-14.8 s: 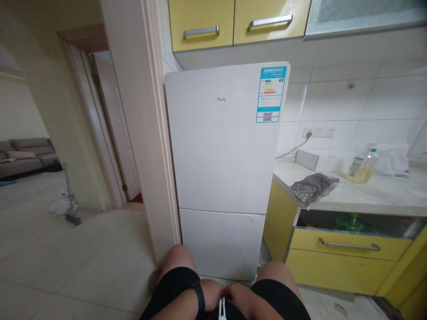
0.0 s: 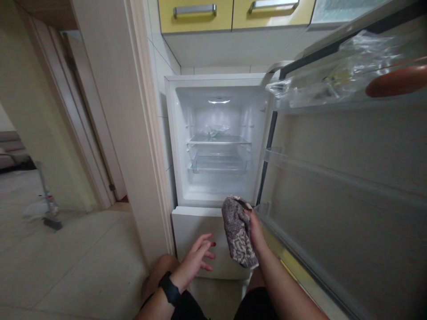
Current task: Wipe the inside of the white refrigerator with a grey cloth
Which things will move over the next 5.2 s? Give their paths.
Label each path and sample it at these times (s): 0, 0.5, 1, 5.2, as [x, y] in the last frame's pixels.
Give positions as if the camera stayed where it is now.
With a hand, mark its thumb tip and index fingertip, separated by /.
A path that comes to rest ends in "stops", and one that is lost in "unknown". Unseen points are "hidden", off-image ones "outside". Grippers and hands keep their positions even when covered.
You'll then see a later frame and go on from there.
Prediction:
grey patterned cloth: [239, 231] [229, 196] [230, 192] [208, 185]
left hand: [208, 241]/[212, 236] [187, 223]/[189, 220] [184, 202]/[180, 202] [184, 203]/[181, 204]
right hand: [245, 210]/[239, 204] [231, 182]/[232, 180] [228, 187]/[233, 186] [207, 181]/[208, 180]

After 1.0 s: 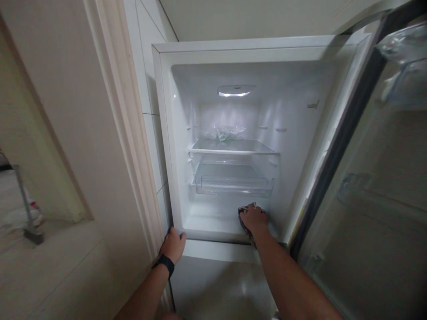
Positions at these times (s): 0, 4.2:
grey patterned cloth: [247, 220] [215, 205]
right hand: [243, 212]/[249, 209] [214, 201]/[214, 197]

